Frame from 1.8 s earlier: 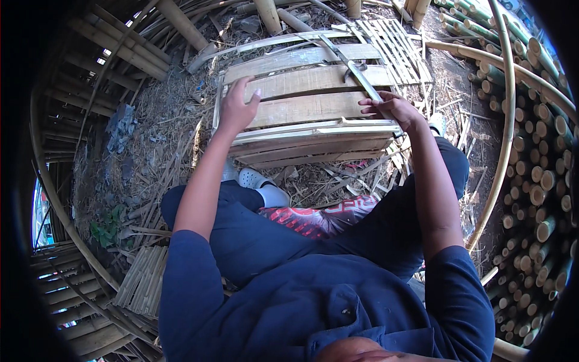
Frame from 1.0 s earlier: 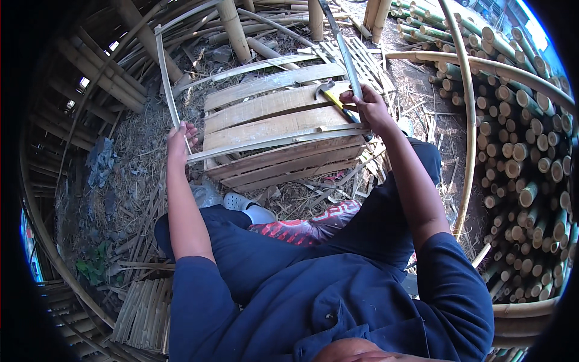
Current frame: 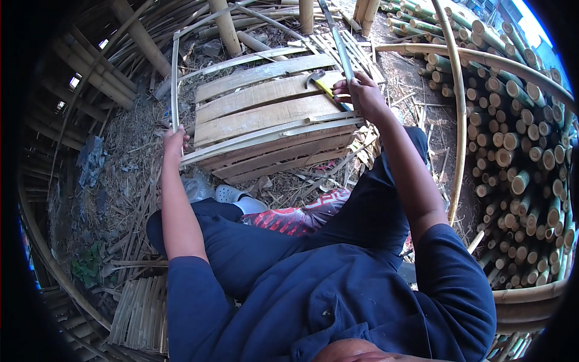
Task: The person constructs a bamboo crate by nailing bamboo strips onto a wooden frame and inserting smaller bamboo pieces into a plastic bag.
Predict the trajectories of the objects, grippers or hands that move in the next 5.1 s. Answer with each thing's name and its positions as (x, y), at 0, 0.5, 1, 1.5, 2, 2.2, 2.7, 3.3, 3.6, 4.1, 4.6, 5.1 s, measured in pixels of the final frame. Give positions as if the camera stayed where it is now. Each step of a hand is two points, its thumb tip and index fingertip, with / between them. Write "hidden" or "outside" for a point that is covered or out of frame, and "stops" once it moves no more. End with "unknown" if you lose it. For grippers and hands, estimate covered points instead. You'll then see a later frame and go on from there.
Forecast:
rectangular bamboo strip frame: (270, 134) (280, 133) (291, 135) (297, 132) (292, 129) (292, 130) (281, 117) (284, 109) stops
yellow and black claw hammer: (332, 95) (332, 95) (332, 95) (328, 91) (315, 75) (319, 55) (366, 49) (357, 79) (355, 83) (354, 81) (350, 84) (342, 74)
left hand: (181, 124)/(184, 129) (202, 135)/(202, 139) (276, 129)/(273, 108) (298, 138)/(299, 122) (296, 134)/(294, 120) (296, 136)/(294, 123) (283, 123)/(281, 110) (284, 102)/(278, 101) (283, 99)/(277, 88) (286, 98)/(276, 87) (293, 99)/(279, 86) (305, 108)/(294, 92)
right hand: (349, 79)/(342, 74) (349, 80)/(345, 83) (345, 87)/(347, 90) (327, 99)/(336, 96) (317, 82)/(318, 85) (320, 60)/(316, 67) (367, 52)/(360, 58) (363, 92)/(359, 86) (362, 95)/(358, 86) (357, 89)/(361, 88) (355, 92)/(353, 86) (353, 79)/(347, 77)

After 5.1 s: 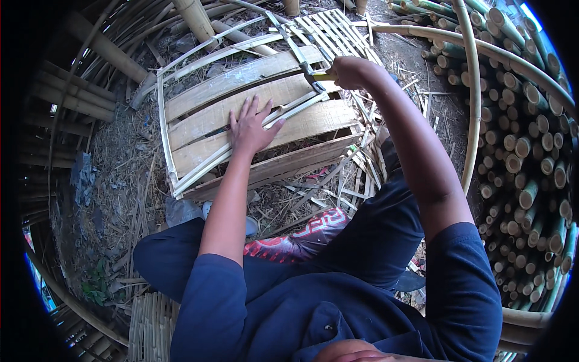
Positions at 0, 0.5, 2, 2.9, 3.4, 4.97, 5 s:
yellow and black claw hammer: (327, 77) (333, 84) (338, 97) (336, 95) (331, 79) (342, 75) (339, 87)
right hand: (342, 81)/(334, 77) (349, 95)/(340, 91) (353, 121)/(344, 95) (351, 112)/(343, 93) (350, 91)/(340, 80) (351, 89)/(346, 88) (350, 97)/(346, 97)

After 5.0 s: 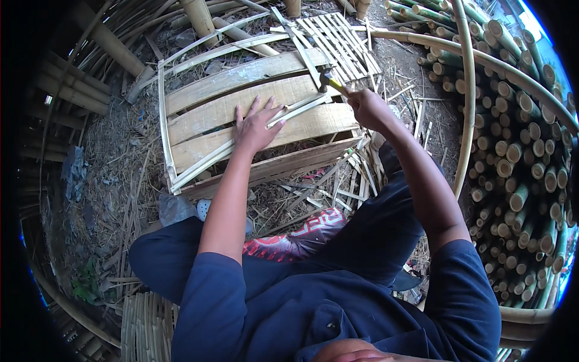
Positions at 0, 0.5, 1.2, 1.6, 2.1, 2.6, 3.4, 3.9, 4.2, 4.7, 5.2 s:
rectangular bamboo strip frame: (258, 129) (257, 129) (255, 130) (254, 129) (256, 129) (255, 129) (253, 129) (253, 130) (254, 130) (254, 127) (235, 86)
yellow and black claw hammer: (342, 90) (341, 84) (341, 87) (342, 78) (345, 55) (342, 77) (338, 72) (347, 75) (340, 90) (372, 85) (375, 78)
right hand: (352, 99)/(348, 100) (354, 96)/(346, 92) (357, 93)/(350, 95) (353, 85)/(345, 83) (351, 76)/(346, 72) (350, 86)/(345, 84) (348, 85)/(341, 81) (358, 88)/(347, 77) (354, 102)/(347, 94) (371, 97)/(372, 86) (374, 92)/(375, 81)

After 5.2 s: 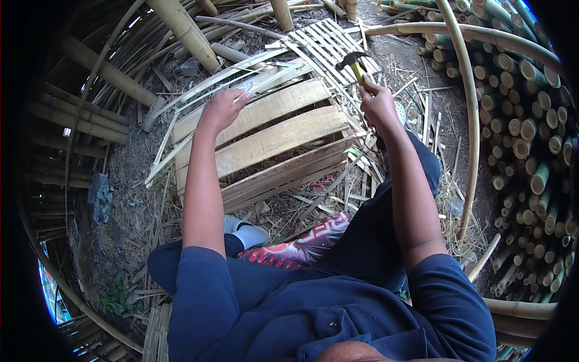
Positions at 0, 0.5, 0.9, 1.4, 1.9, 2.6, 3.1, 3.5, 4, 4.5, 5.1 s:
rectangular bamboo strip frame: (228, 109) (225, 101) (250, 140) (247, 147) (253, 148) (244, 155) (255, 152) (256, 152) (251, 151) (255, 149) (254, 148)
yellow and black claw hammer: (360, 77) (353, 80) (357, 83) (366, 121) (338, 100) (255, 129) (233, 112) (228, 118) stops
left hand: (250, 94)/(242, 99) (248, 90)/(241, 100) (272, 136)/(263, 124) (272, 136)/(268, 125) (267, 144)/(268, 126) (195, 159)/(185, 154) (186, 167)/(187, 175) (186, 166)/(187, 174) (184, 171)/(182, 174) stops
right hand: (361, 91)/(362, 80) (354, 94)/(356, 84) (355, 92)/(358, 80) (374, 137)/(375, 113) (355, 123)/(371, 138) (264, 147)/(275, 138) (246, 119)/(252, 114) (239, 123)/(241, 116) (275, 137)/(294, 144) (272, 131)/(281, 143) (280, 127)/(287, 127)

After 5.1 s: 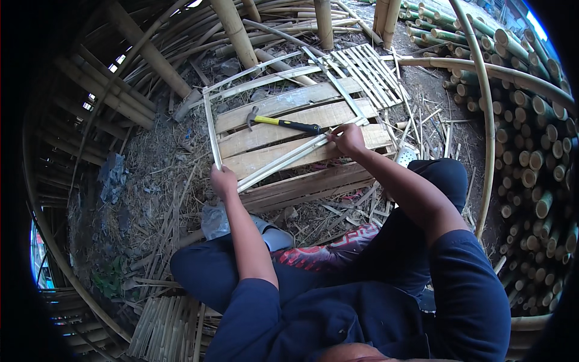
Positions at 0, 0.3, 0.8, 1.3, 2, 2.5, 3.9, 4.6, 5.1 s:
rectangular bamboo strip frame: (299, 152) (298, 154) (297, 153) (296, 154) (301, 152) (307, 139) (367, 60) hidden hidden
left hand: (223, 165)/(218, 166) (222, 166)/(215, 165) (222, 166)/(217, 165) (222, 166)/(214, 166) (224, 163)/(218, 162) (230, 159)/(223, 158) (329, 146)/(331, 137) (122, 146)/(52, 160) (123, 163)/(106, 149)
right hand: (327, 136)/(333, 137) (330, 136)/(335, 140) (332, 124)/(334, 125) (346, 105)/(346, 108) (322, 134)/(330, 143) (330, 115)/(334, 118) outside unknown

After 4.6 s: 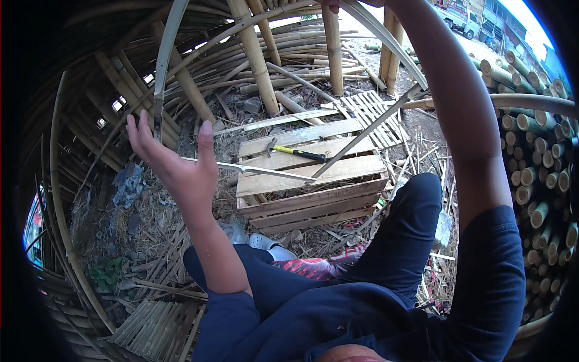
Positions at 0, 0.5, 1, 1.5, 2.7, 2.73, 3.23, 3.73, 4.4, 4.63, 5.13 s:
rectangular bamboo strip frame: (362, 16) (337, 48) (314, 101) (336, 101) (310, 177) (310, 178) (299, 186) (281, 189) stops
clear plastic bag: (233, 231) (233, 231) (233, 231) (233, 231) (233, 231) (233, 231) (233, 231) (233, 231) (232, 222) (228, 228) (238, 218)
left hand: (206, 120)/(146, 109) (180, 144)/(166, 132) (218, 161)/(211, 149) (225, 126)/(221, 118) (239, 184)/(232, 172) (239, 185)/(232, 173) (240, 192)/(235, 180) (219, 219)/(217, 215) (218, 218)/(214, 223) (216, 220)/(215, 224) (277, 244)/(279, 246)
right hand: outside (287, 17)/(275, 9) (363, 93)/(370, 83) (359, 146)/(364, 146) (352, 139)/(357, 139) (351, 142)/(357, 142) (337, 152)/(345, 142) (283, 204)/(283, 190) (296, 207)/(291, 194) (290, 210)/(284, 196) (293, 212)/(288, 195)

